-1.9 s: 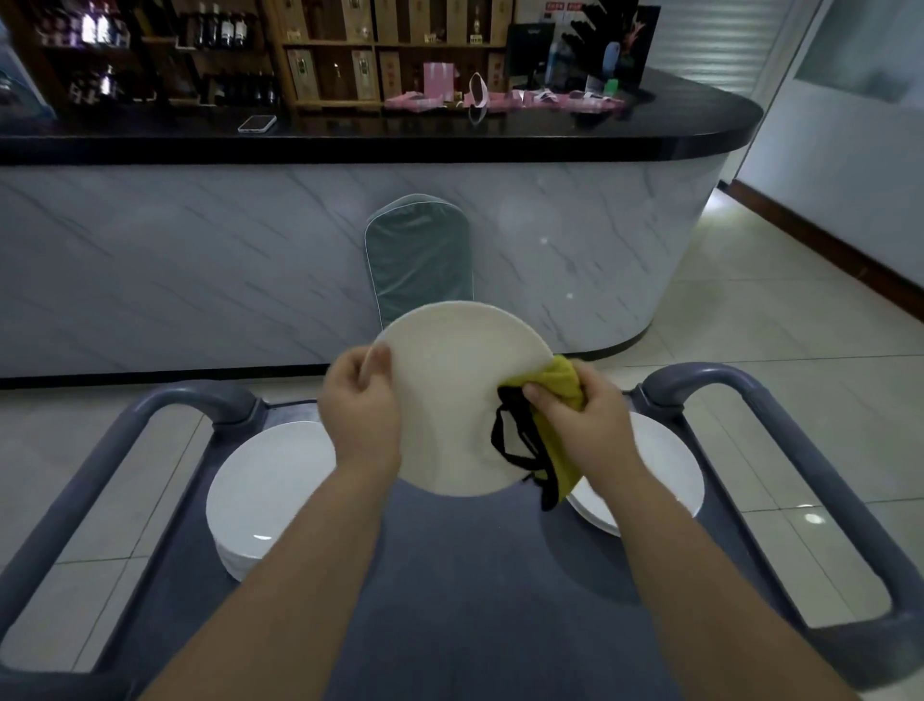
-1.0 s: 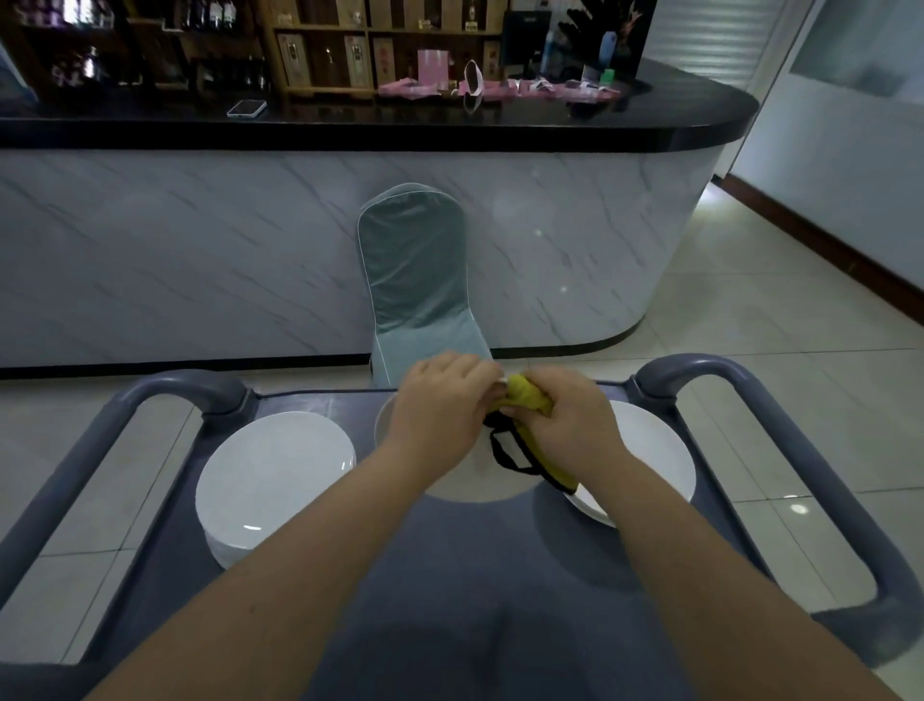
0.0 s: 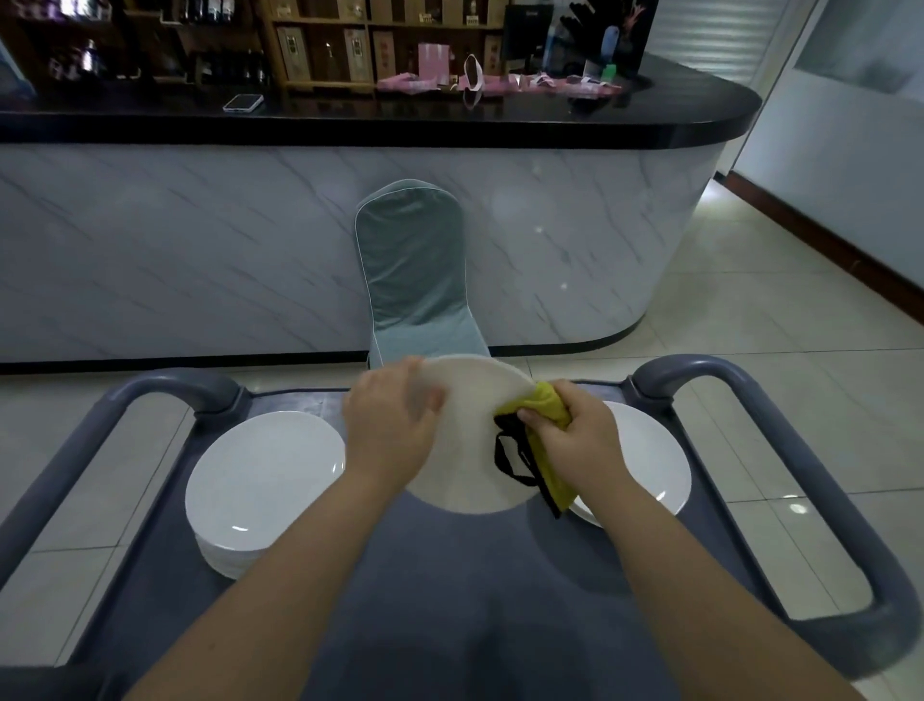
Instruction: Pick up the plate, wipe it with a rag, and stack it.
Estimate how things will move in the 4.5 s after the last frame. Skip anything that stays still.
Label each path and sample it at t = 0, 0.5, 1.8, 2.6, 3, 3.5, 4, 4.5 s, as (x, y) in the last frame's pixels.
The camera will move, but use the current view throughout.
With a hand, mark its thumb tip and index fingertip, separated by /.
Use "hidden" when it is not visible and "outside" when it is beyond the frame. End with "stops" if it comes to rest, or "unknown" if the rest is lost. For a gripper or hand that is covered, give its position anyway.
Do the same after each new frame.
white round plate: (468, 434) (476, 439) (454, 386) (497, 411) (485, 408) (511, 395) (507, 411) (481, 398)
yellow rag with black trim: (537, 437) (546, 443) (461, 362) (511, 358) (432, 402) (495, 387) (457, 367) (521, 436)
left hand: (431, 380)/(431, 374) (414, 389)/(423, 400) (425, 442)/(424, 410) (455, 457)/(461, 428) (446, 459)/(444, 425) (474, 448)/(471, 417) (465, 450)/(463, 421) (448, 438)/(441, 409)
right hand: (520, 408)/(531, 411) (532, 414)/(538, 413) (462, 388)/(453, 357) (495, 369)/(499, 338) (444, 426)/(416, 414) (495, 410)/(483, 381) (464, 389)/(443, 374) (534, 461)/(516, 433)

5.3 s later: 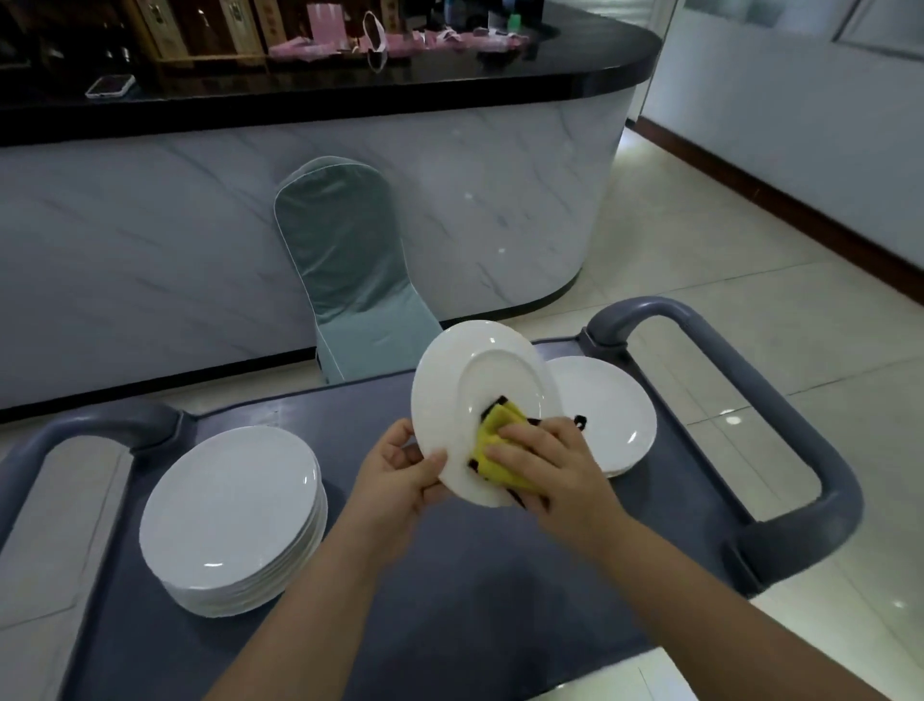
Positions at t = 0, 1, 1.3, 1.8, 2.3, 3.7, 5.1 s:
white round plate: (485, 412) (565, 346) (577, 361) (581, 411) (591, 413) stops
yellow rag with black trim: (502, 445) (684, 465) (693, 476) (672, 483) (503, 424) (297, 506) (266, 495)
white round plate: (231, 507) (231, 507) (231, 507) (231, 507) (231, 507) (240, 504) (238, 545)
left hand: (447, 452)/(444, 423) (534, 334)/(552, 321) (573, 380)/(605, 358) (574, 483)/(592, 477) (449, 434)/(440, 413) (207, 566)/(200, 605) (245, 633)/(188, 584)
right hand: (507, 465)/(490, 442) (677, 469)/(681, 437) (687, 473)/(691, 443) (662, 486)/(664, 456) (498, 434)/(495, 405) (296, 518)/(282, 495) (256, 517)/(246, 481)

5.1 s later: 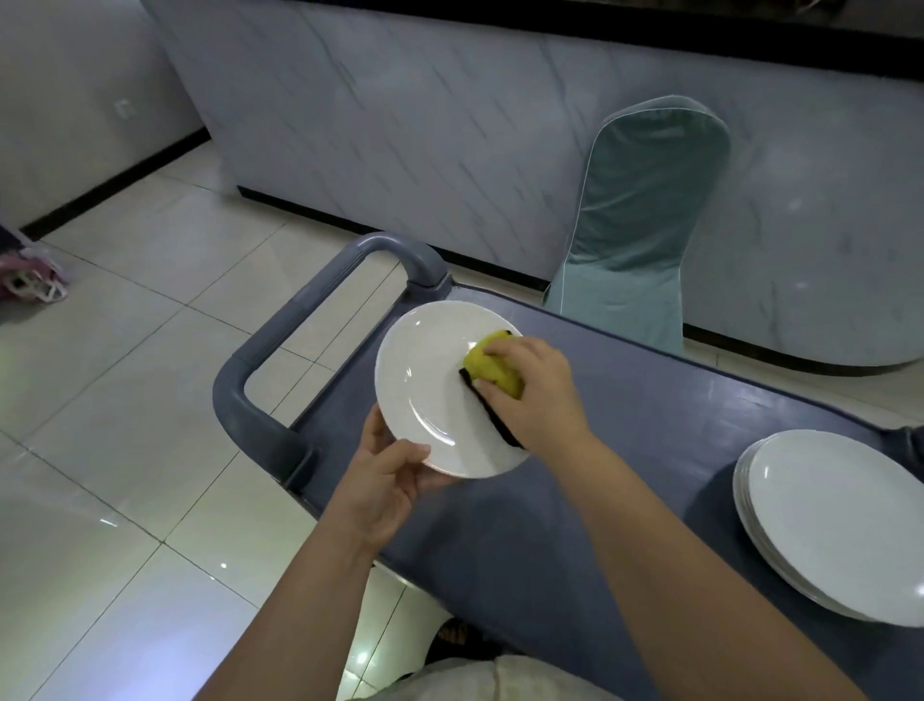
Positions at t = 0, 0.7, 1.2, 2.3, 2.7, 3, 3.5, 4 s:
yellow rag with black trim: (492, 367) (633, 425) (698, 379) (626, 411) (598, 397) (684, 349) (749, 369) (710, 380)
white round plate: (456, 389) (587, 402) (629, 410) (628, 376) (626, 386) (645, 412) (613, 419) (624, 389)
left hand: (434, 451)/(416, 391) (541, 457)/(539, 393) (585, 466)/(586, 399) (590, 440)/(587, 372) (574, 441)/(581, 376) (600, 462)/(612, 387) (595, 340)/(606, 354) (679, 340)/(654, 348)
right hand: (478, 378)/(485, 347) (636, 447)/(624, 412) (692, 397)/(684, 369) (618, 442)/(609, 411) (589, 425)/(581, 393) (661, 371)/(669, 333) (743, 375)/(781, 319) (669, 389)/(705, 331)

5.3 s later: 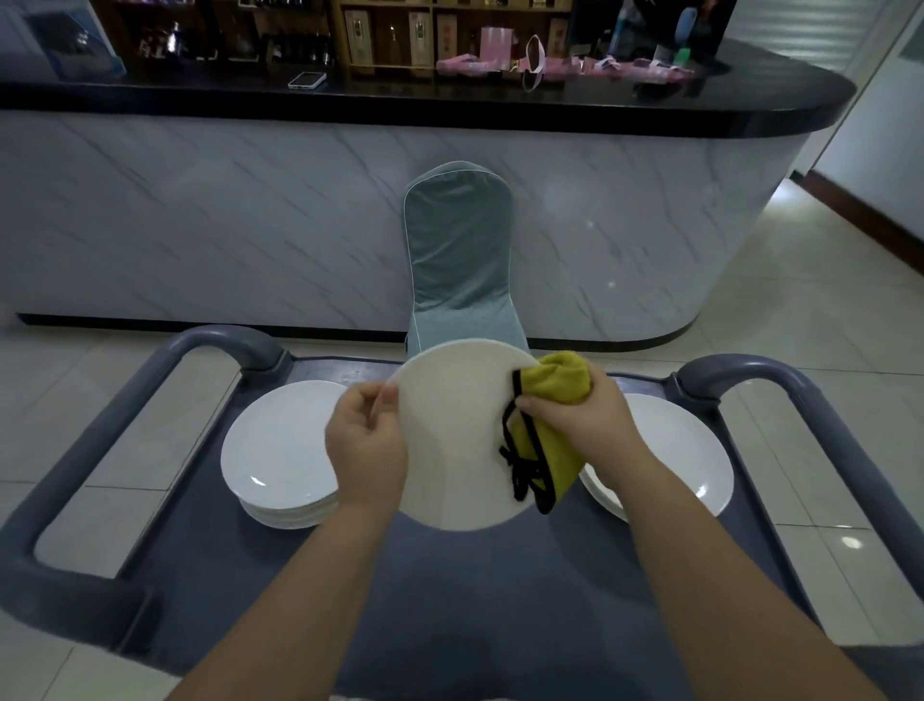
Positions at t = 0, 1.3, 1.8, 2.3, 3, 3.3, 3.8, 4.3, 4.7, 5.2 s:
yellow rag with black trim: (547, 419) (548, 369) (535, 426) (550, 433) (558, 444) (561, 378) (538, 403) (535, 428) (537, 422) (483, 458)
white round plate: (465, 434) (484, 399) (482, 449) (477, 437) (485, 443) (487, 408) (474, 430) (467, 437) (459, 403) (437, 436)
left hand: (387, 385)/(397, 396) (505, 315)/(489, 328) (477, 388)/(474, 382) (411, 376)/(418, 382) (459, 383)/(448, 373) (493, 316)/(488, 326) (500, 354)/(482, 361) (468, 368)/(456, 364) (374, 351)/(387, 364) (403, 434)/(411, 431)
right hand: (513, 400)/(535, 371) (510, 344)/(530, 322) (510, 403)/(524, 388) (526, 405)/(545, 393) (537, 411)/(553, 400) (533, 354)/(551, 336) (499, 379)/(518, 365) (509, 401)/(517, 386) (516, 388)/(537, 372) (475, 455)/(466, 424)

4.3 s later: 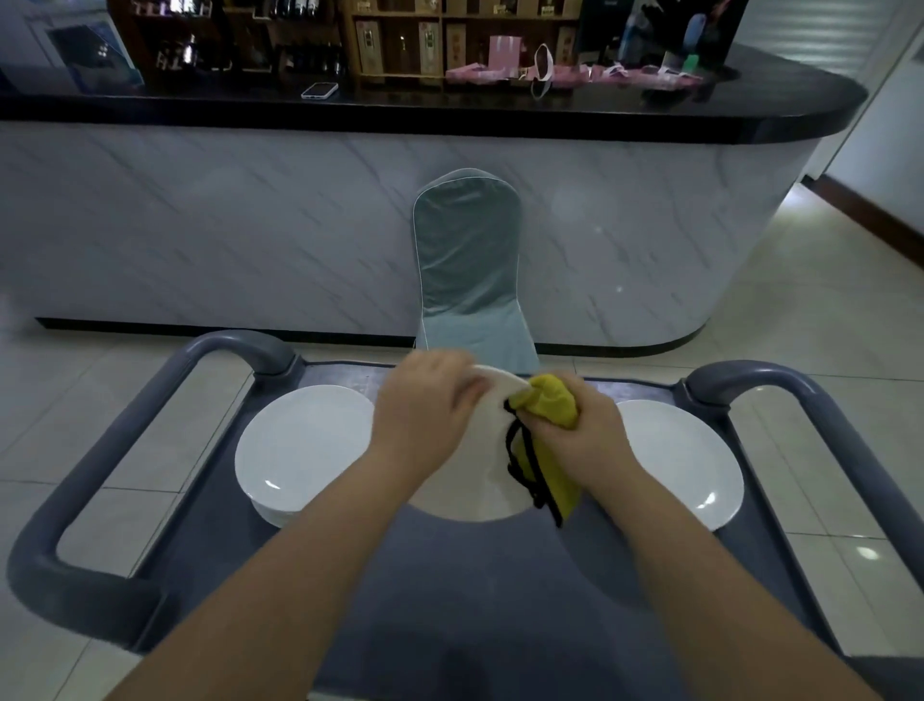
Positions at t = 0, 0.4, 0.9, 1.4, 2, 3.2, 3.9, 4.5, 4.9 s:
yellow rag with black trim: (544, 434) (546, 428) (492, 463) (439, 354) (463, 435) (461, 374) (464, 447) (601, 446) (566, 432)
white round plate: (476, 442) (470, 412) (453, 443) (457, 401) (445, 434) (458, 435) (470, 402) (500, 403) (533, 412)
left hand: (478, 375)/(467, 370) (386, 357)/(398, 370) (414, 439)/(421, 436) (398, 435)/(399, 409) (377, 440)/(386, 415) (388, 440)/(397, 412) (425, 423)/(430, 396) (438, 412)/(448, 386) (475, 408)/(489, 384)
right hand: (519, 407)/(526, 392) (525, 394)/(546, 378) (484, 460)/(476, 430) (437, 379)/(439, 338) (454, 443)/(453, 415) (441, 361)/(434, 340) (463, 477)/(447, 454) (595, 426)/(591, 397) (564, 452)/(552, 431)

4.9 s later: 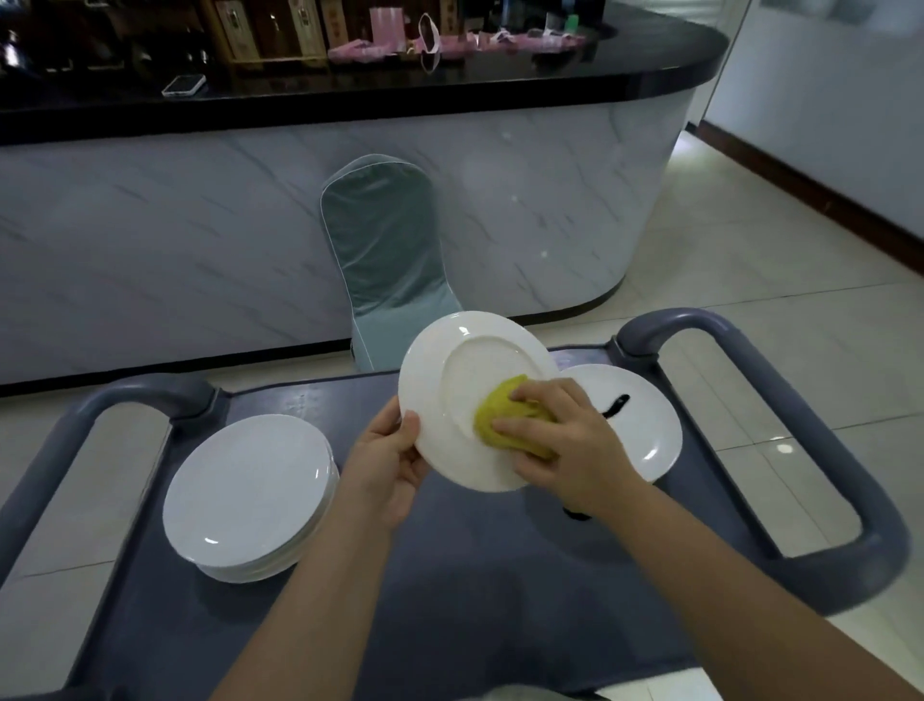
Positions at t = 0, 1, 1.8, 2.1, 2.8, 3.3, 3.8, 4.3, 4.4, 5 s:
yellow rag with black trim: (513, 419) (671, 495) (696, 546) (667, 550) (376, 478) (321, 507) (329, 496) stops
white round plate: (479, 400) (549, 375) (607, 419) stops
white round plate: (248, 490) (248, 490) (248, 490) (248, 490) (248, 490) (267, 483) (260, 496) (231, 516) (216, 515) (175, 516)
left hand: (417, 413)/(427, 386) (511, 339)/(527, 329) (587, 483)/(625, 469) (591, 482)/(618, 472) (267, 498)/(258, 483) (220, 538)/(218, 577) (176, 552)/(164, 585) (165, 582)/(151, 569) (139, 572)/(126, 557) (84, 598)/(65, 544)
right hand: (514, 439)/(499, 421) (659, 475)/(662, 447) (689, 524)/(693, 498) (657, 528)/(659, 502) (368, 485)/(357, 462) (308, 510)/(296, 492) (316, 495)/(303, 479) (316, 493)/(303, 477) (318, 492)/(305, 476) (323, 473)/(309, 452)

